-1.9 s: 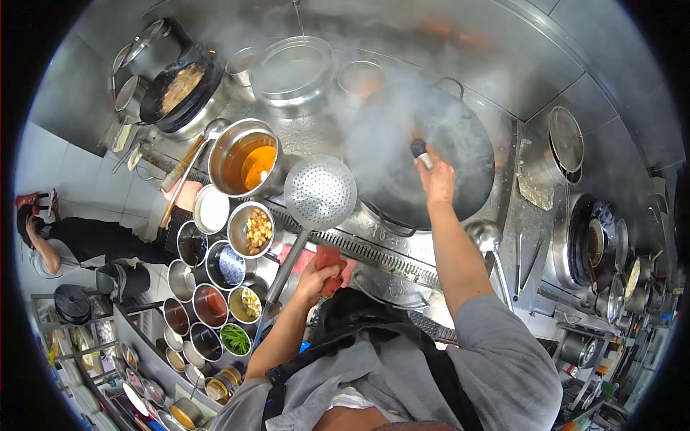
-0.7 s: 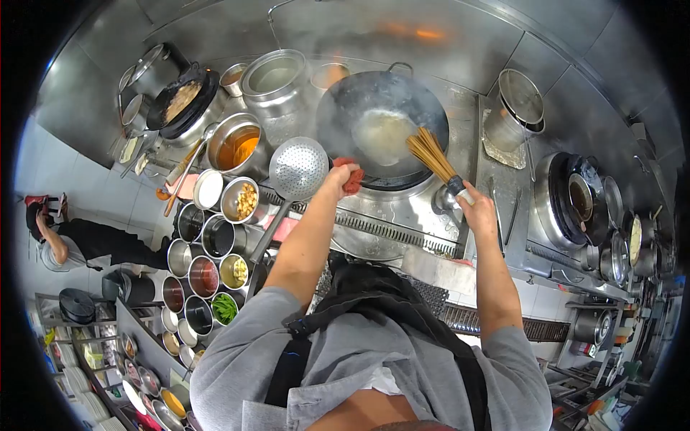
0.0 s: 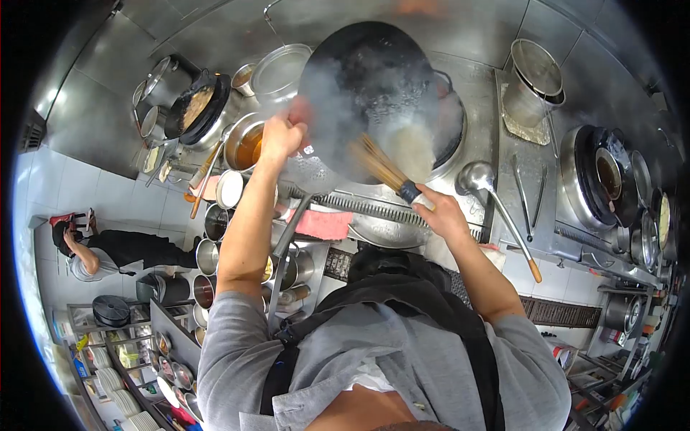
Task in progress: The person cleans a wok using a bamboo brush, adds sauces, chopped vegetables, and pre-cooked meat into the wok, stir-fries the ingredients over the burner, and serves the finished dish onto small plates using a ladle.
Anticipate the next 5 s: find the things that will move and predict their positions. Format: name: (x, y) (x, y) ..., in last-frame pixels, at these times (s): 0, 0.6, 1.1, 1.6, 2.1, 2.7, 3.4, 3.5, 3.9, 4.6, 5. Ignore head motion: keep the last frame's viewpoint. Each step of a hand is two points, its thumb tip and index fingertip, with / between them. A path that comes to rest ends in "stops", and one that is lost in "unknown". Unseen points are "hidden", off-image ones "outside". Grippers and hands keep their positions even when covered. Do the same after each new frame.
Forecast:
large black wok: (369, 102) (360, 110) (388, 105) (389, 109) (393, 107) (395, 108) stops
bamboo wok brush: (388, 172) (465, 144) (427, 76) (422, 51) (436, 46) (437, 64) (474, 203) (474, 221) (475, 226) (465, 232) hidden
dark red cloth: (299, 116) (300, 145) (356, 157) (364, 163) (363, 161) (363, 162) (329, 220) stops
steel ladle with wooden grip: (498, 209) (498, 209) (498, 209) (498, 209) (498, 209) (498, 209) (498, 209) (498, 209) (498, 209) (487, 242) (476, 268)
left hand: (299, 126)/(302, 119) (304, 149)/(302, 143) (360, 158)/(356, 154) (364, 162)/(360, 158) (365, 157)/(360, 156) (365, 153)/(362, 153) (336, 218)/(325, 212) (339, 220)/(324, 210) (336, 277)/(327, 268) (349, 361)/(347, 361) (404, 369)/(401, 365)
right hand: (417, 208)/(420, 186) (481, 181)/(491, 162) (420, 87)/(432, 83) (423, 79)/(433, 62) (444, 74)/(450, 56) (443, 85)/(446, 77) (486, 247)/(496, 227) (485, 256)/(492, 238) (471, 272)/(478, 259) (503, 286)/(509, 278) (429, 314)/(425, 308)

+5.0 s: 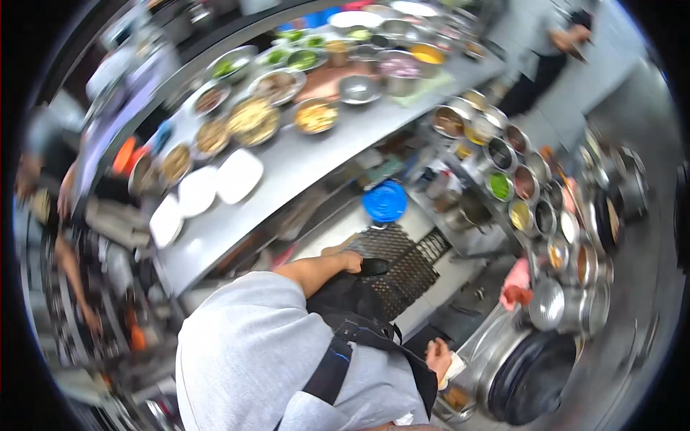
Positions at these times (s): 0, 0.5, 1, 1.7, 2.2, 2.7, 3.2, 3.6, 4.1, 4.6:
left hand: (355, 270)/(356, 267) (249, 335)/(248, 334) (205, 382)/(206, 381) (210, 392)/(213, 391) (94, 387)/(93, 388) (109, 393)/(109, 394) (111, 381)/(108, 379) (157, 348)/(159, 345) (168, 306)/(171, 304) (222, 330)/(230, 329)
right hand: (432, 344)/(436, 341) (367, 330)/(371, 326) (266, 327)/(271, 325) (217, 332)/(222, 327) (201, 316)/(205, 312) (211, 313)/(215, 308) (214, 311)/(219, 306) (209, 312)/(213, 308) (240, 355)/(243, 355) (373, 394)/(387, 396)

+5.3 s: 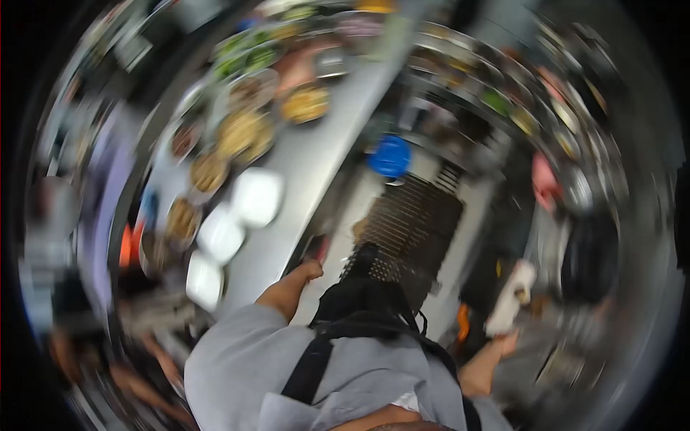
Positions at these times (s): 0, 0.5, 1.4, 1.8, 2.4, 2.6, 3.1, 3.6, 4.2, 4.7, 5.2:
dark red cloth: (548, 191) (548, 191) (548, 191) (548, 191) (545, 193) (546, 187) (452, 198) (453, 235) (448, 222) (448, 198) (541, 179)
steel ladle with wooden grip: (527, 396) outside outside (554, 430) (608, 284) (613, 281) (578, 417) outside (553, 425) (598, 292) (576, 331)
left hand: (316, 276)/(315, 279) (400, 242)/(401, 243) (460, 279)/(459, 280) (455, 264)/(451, 264) (545, 196)/(544, 188) (548, 190)/(549, 184) (451, 208)/(453, 208) (447, 240)/(448, 237) (446, 231)/(448, 225) (447, 203)/(448, 200) (544, 184)/(545, 180)
right hand: (516, 329)/(508, 330) outside outside outside (610, 308)/(605, 304) (606, 287)/(605, 286) (558, 419)/(564, 422) outside outside (603, 309)/(600, 305) (562, 324)/(571, 331)

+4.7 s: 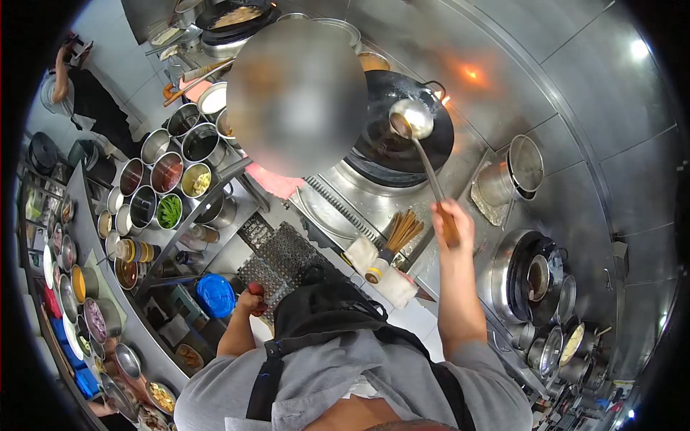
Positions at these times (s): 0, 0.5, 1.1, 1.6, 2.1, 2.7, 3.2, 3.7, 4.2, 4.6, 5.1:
large black wok: (397, 122) (397, 122) (399, 123) (398, 150) (504, 164) (571, 230) (587, 221) (444, 136) (387, 115) (392, 119) (392, 119)
dark red cloth: (256, 296) (245, 229) (346, 145) (369, 180) (487, 197) (590, 244) (608, 237) (394, 156) (338, 136) (297, 142) (279, 159)
steel ladle with wooden grip: (427, 166) (461, 200) (410, 253) (410, 253) (410, 253) (410, 253) (410, 253) (410, 253) (436, 242) (435, 150) (289, 77)
left hand: (260, 299)/(259, 295) (253, 225)/(251, 213) (357, 137)/(356, 136) (370, 166)/(374, 167) (499, 181)/(501, 188) (597, 239)/(596, 241) (609, 240)/(610, 221) (400, 153)/(402, 141) (342, 133)/(343, 125) (303, 137)/(301, 132) (279, 165)/(273, 150)
right hand: (447, 203)/(442, 195) (434, 246)/(452, 230) (410, 303)/(421, 295) (408, 368)/(414, 363) (403, 402)/(405, 400) (389, 425)/(391, 423) (374, 424)/(375, 422) (428, 350)/(433, 343) (404, 293)/(408, 289) (388, 225)/(394, 218) (296, 93)/(297, 84)

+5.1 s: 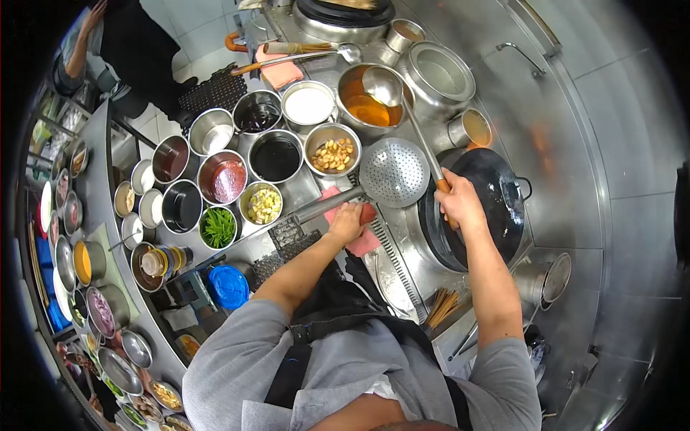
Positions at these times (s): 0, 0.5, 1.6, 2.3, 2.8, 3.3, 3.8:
steel ladle with wooden grip: (413, 129) (436, 150) (523, 271) (276, 186) (259, 212) (268, 220) (273, 227)
steel pot of dark red sauce: (172, 158) (172, 158) (172, 158) (172, 158) (175, 158) (169, 158) (162, 149)
left hand: (365, 222)/(363, 202) (362, 225)/(357, 200) (373, 333)/(387, 322) (167, 229)/(173, 229) (163, 178)/(164, 179) (154, 172)/(154, 172) (148, 166)/(149, 162)
right hand: (442, 194)/(440, 173) (456, 208)/(449, 198) (488, 331)/(502, 318) (298, 278)/(285, 262) (264, 291)/(260, 269) (283, 300)/(277, 269) (289, 307)/(284, 275)

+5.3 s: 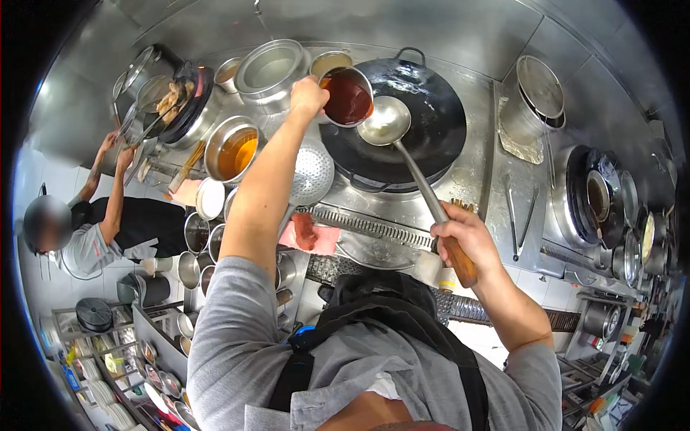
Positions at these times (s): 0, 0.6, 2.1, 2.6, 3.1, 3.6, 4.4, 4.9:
steel ladle with wooden grip: (416, 178) (434, 180) (427, 151) (368, 179) (349, 172) (346, 158) (274, 59) (247, 104)
steel pot of dark red sauce: (346, 97) (368, 99) (211, 215) (170, 313) (185, 303) (195, 301) (171, 298) (171, 298)
left hand: (320, 93)/(320, 90) (349, 90)/(346, 83) (184, 242)/(182, 242) (167, 331)/(163, 333) (183, 320)/(181, 320) (193, 317)/(189, 316) (192, 296)/(189, 289) (198, 292)/(195, 286)
right hand: (441, 229)/(430, 208) (457, 217)/(444, 204) (448, 220)/(449, 195) (383, 241)/(390, 211) (371, 241)/(379, 210) (365, 235)/(375, 205) (307, 67)/(305, 62) (259, 116)/(260, 119)

